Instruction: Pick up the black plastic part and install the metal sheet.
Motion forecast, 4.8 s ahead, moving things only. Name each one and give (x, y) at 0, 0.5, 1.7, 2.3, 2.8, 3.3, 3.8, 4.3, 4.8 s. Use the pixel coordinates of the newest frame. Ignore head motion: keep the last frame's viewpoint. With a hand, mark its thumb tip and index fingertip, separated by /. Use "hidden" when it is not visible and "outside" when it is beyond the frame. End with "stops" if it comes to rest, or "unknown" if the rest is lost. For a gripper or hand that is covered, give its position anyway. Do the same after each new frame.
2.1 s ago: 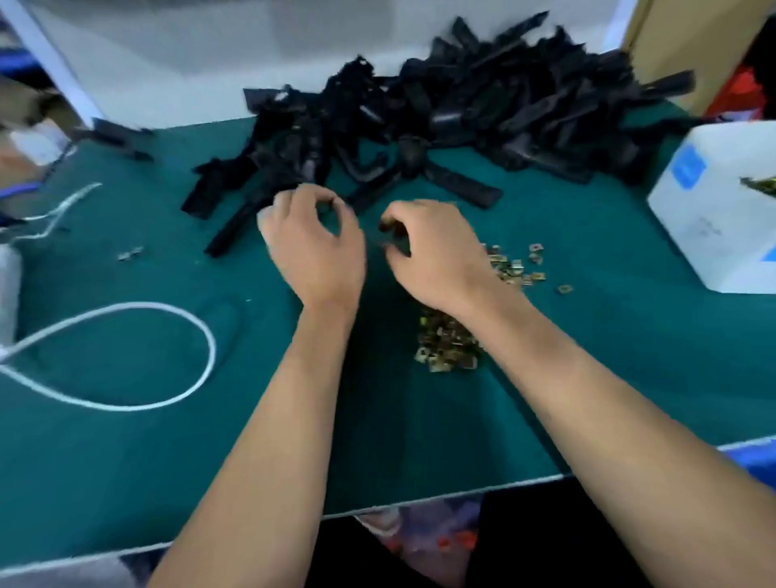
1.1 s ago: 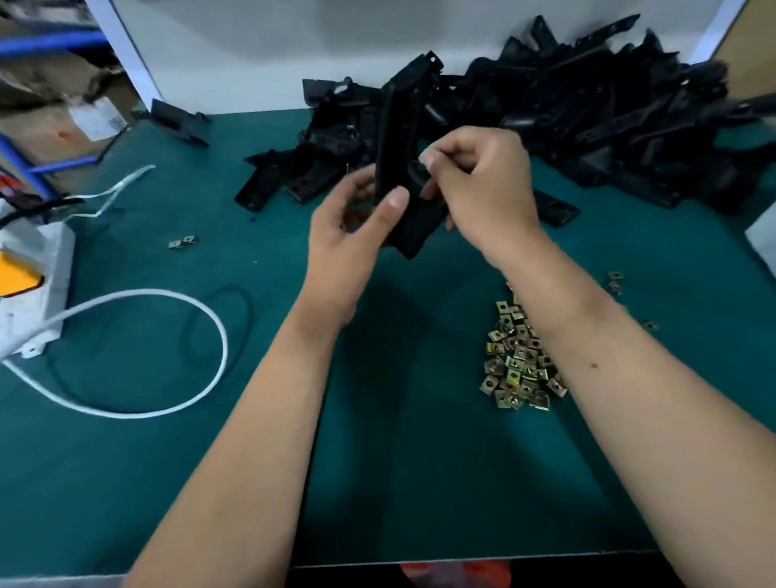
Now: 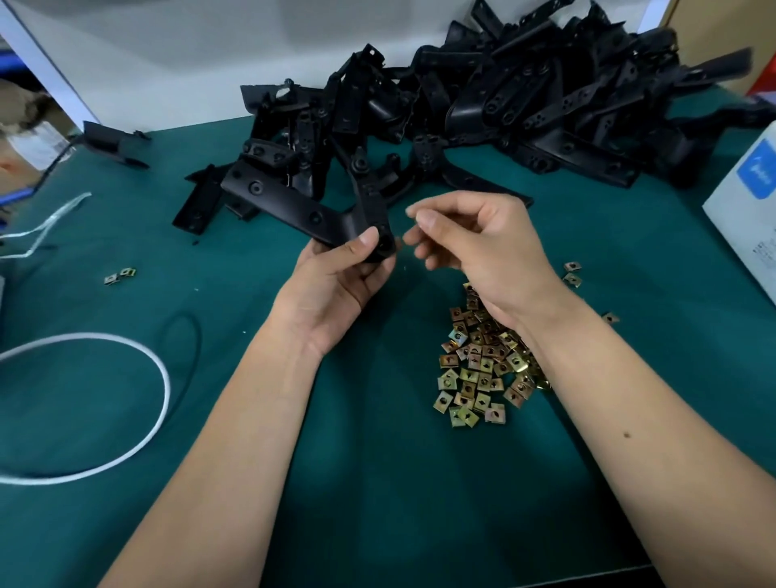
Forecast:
black angled plastic bracket: (321, 221) (325, 218) (340, 221) (323, 222) (335, 243) (330, 241) (327, 237) (332, 240) (340, 245)
small brass metal clip: (412, 216) (406, 230) (406, 247) (384, 232) (391, 256) (391, 259) (391, 260) (395, 267) (400, 275)
small brass metal clip: hidden hidden hidden hidden (424, 222) (420, 214) (411, 226) (407, 224) (401, 235)
left hand: (378, 239)/(373, 224) (385, 242)/(383, 225) (404, 257)/(405, 236) (383, 244)/(355, 188) (376, 232)/(350, 225) (377, 229)/(353, 224) (378, 230)/(355, 227) (385, 237)/(362, 230) (395, 245)/(367, 241)
right hand: (421, 221)/(412, 216) (416, 232)/(405, 219) (414, 248)/(422, 213) (479, 249)/(501, 254) (432, 221)/(424, 215) (427, 210)/(425, 203) (416, 230)/(418, 219) (412, 228)/(413, 224) (405, 239)/(414, 218)

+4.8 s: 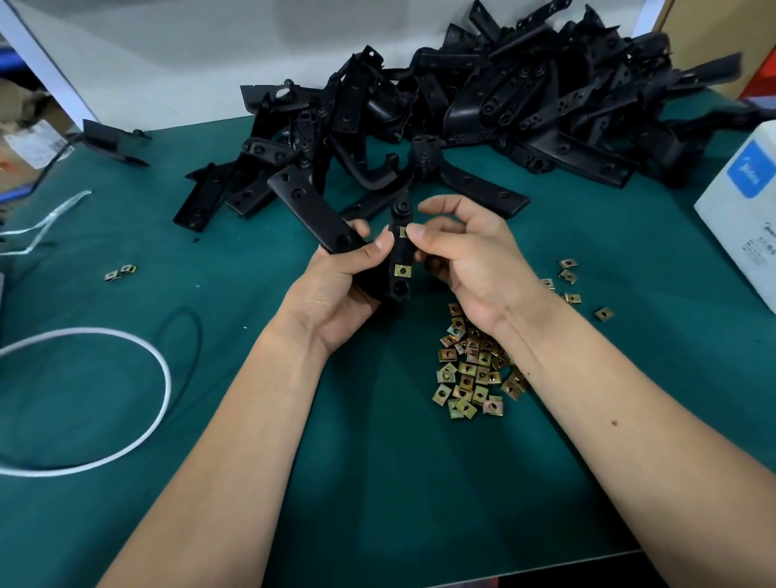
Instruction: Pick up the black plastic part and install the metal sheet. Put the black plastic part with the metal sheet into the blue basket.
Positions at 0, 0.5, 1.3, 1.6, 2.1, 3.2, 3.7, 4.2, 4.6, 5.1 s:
black angled plastic bracket: (346, 239) (347, 228) outside outside outside hidden hidden hidden hidden hidden
black angled plastic bracket: (393, 189) (393, 189) (393, 189) (393, 189) (393, 189) (393, 189) (347, 198) (278, 241) (333, 267) (352, 278)
left hand: (398, 240)/(370, 236) (403, 247)/(377, 235) outside outside outside (293, 226)/(292, 218) (263, 223)/(262, 227) (309, 217)/(322, 210) (353, 207)/(346, 198) (378, 225)/(382, 210)
right hand: (408, 235)/(417, 214) (411, 224)/(410, 212) outside outside outside (355, 237)/(348, 183) (332, 228)/(339, 210) (299, 309)/(288, 292) (459, 249)/(490, 255) (430, 225)/(422, 224)

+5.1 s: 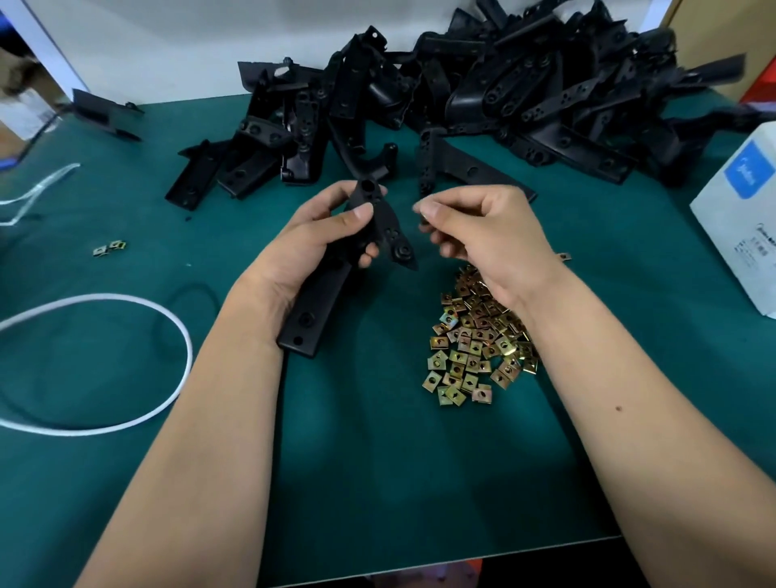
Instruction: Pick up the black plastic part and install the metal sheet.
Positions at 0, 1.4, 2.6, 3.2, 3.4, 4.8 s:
black angled plastic bracket: (343, 257) (351, 269) (356, 270) (336, 260) stops
small brass metal clip: (420, 215) (407, 216) (405, 218) (367, 192) (366, 192) (373, 198)
small brass metal clip: hidden hidden hidden (467, 267) (466, 272) (404, 225)
left hand: (374, 211)/(378, 195) (396, 230)/(404, 215) (400, 233)/(405, 220) (383, 233)/(376, 198) (384, 235)/(376, 198) (390, 240)/(385, 205)
right hand: (426, 212)/(418, 212) (414, 207)/(409, 222) (412, 213)/(410, 233) (464, 256)/(463, 260) (464, 275)/(465, 271) (409, 220)/(409, 217)

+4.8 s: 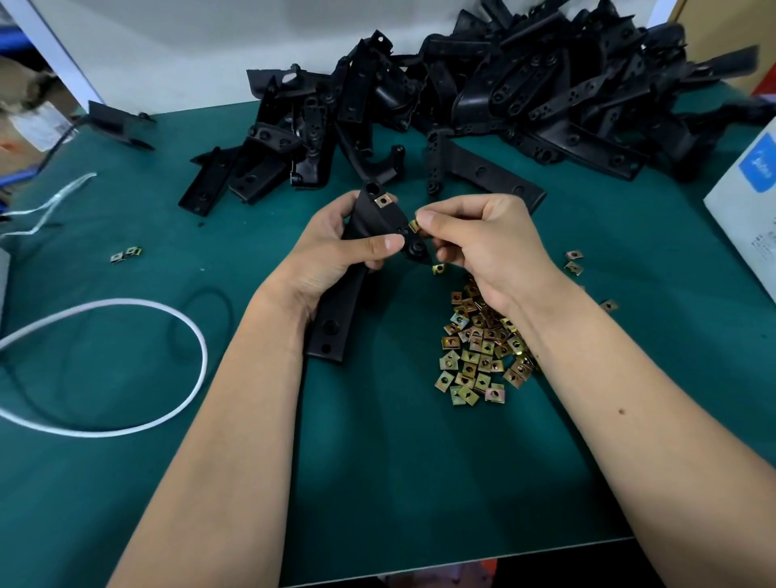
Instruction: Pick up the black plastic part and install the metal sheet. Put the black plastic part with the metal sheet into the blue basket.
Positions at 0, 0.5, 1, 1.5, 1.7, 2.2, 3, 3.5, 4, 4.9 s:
black angled plastic bracket: (353, 264) (353, 266) (361, 254) (368, 256) (367, 259) (367, 259) outside outside hidden hidden
left hand: (401, 241)/(395, 207) (401, 241)/(393, 210) (384, 207)/(385, 200) (392, 205)/(396, 196) (390, 209)/(392, 196) (388, 213)/(388, 193) outside outside outside (360, 198)/(365, 203)
right hand: (420, 221)/(419, 218) (416, 228)/(416, 226) (406, 215)/(411, 214) (396, 227)/(418, 234) (395, 230)/(414, 237) (395, 234)/(420, 244) outside outside outside (445, 190)/(466, 141)

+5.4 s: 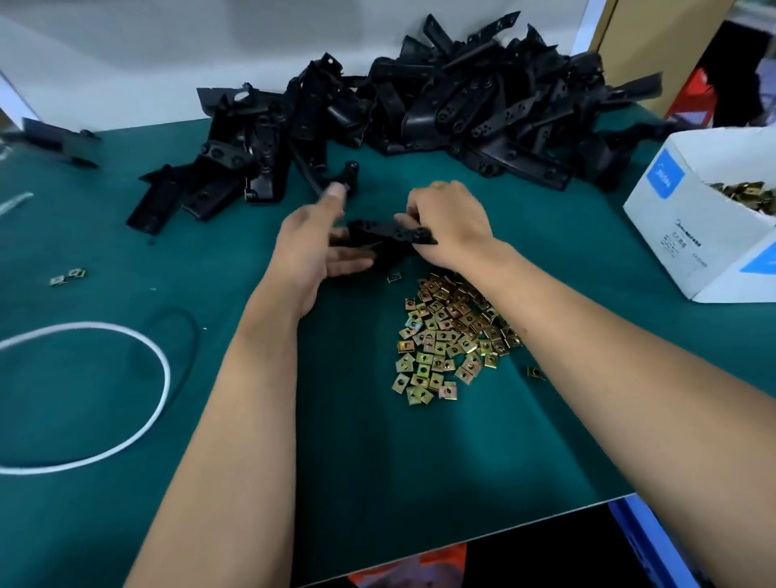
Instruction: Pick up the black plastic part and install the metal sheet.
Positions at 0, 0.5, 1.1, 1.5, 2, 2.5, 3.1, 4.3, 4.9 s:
black angled plastic bracket: (392, 236) (329, 164) (389, 201) (391, 188) (401, 200) (400, 199) (403, 201) (404, 200) (395, 216)
small brass metal clip: (394, 278) (392, 275) (399, 221) (401, 218) (409, 216) (406, 217) (408, 218) (413, 215) (398, 235)
left hand: (338, 190)/(348, 220) (314, 201)/(306, 203) (370, 224)/(381, 210) (375, 228)/(375, 202) (389, 226)/(386, 212) (384, 225)/(378, 214) (384, 223)/(379, 215) (396, 230)/(389, 221) (401, 243)/(391, 218)
right hand: (399, 211)/(417, 221) (384, 262)/(396, 256) (407, 229)/(401, 222) (403, 228)/(412, 219) (410, 227)/(426, 213) (408, 225)/(426, 213) (407, 226)/(429, 214) (414, 221)/(436, 211) (498, 258)/(512, 262)

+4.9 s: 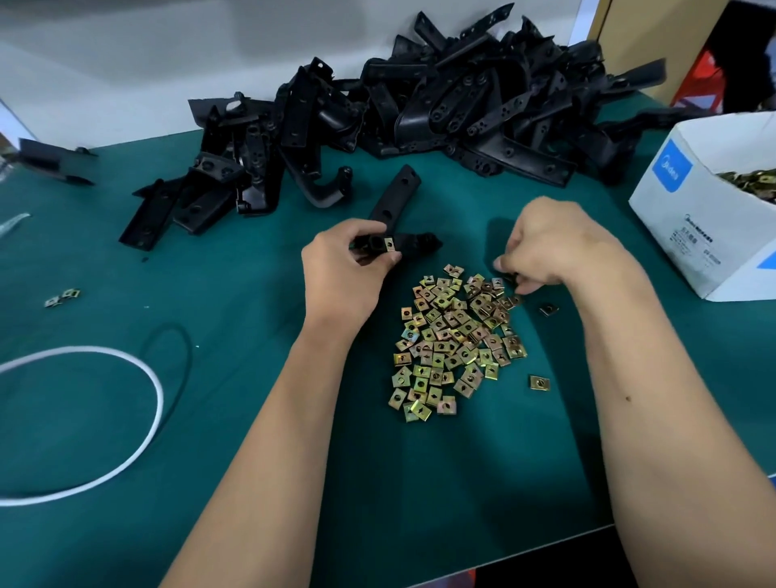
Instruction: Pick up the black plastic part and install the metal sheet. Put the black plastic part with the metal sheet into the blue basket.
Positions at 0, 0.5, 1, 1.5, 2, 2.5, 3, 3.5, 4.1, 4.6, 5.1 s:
black angled plastic bracket: (390, 222) (391, 216) (377, 194) (377, 182) (380, 183) (387, 229) (387, 232) (386, 232) (495, 200) outside outside
small brass metal clip: (390, 244) (375, 231) (377, 224) (380, 222) (375, 227) (367, 252) (362, 253) (362, 252) (479, 210) hidden hidden
small brass metal clip: hidden (427, 220) (415, 220) (415, 206) (408, 211) (399, 258) (396, 256) (394, 251) hidden hidden hidden
left hand: (395, 251)/(383, 226) (378, 242)/(378, 227) (383, 229)/(373, 213) (389, 238)/(374, 223) (381, 242)/(373, 226) (370, 267)/(369, 243) (365, 264)/(362, 243) (365, 266)/(363, 244) (485, 230)/(486, 194) outside outside
right hand: (496, 262)/(511, 265) (432, 228)/(438, 229) (418, 232)/(433, 221) (417, 221)/(436, 215) (414, 218)/(440, 213) (397, 274)/(395, 243) (388, 268)/(387, 244) (386, 258)/(389, 242) (493, 222)/(492, 167) outside outside

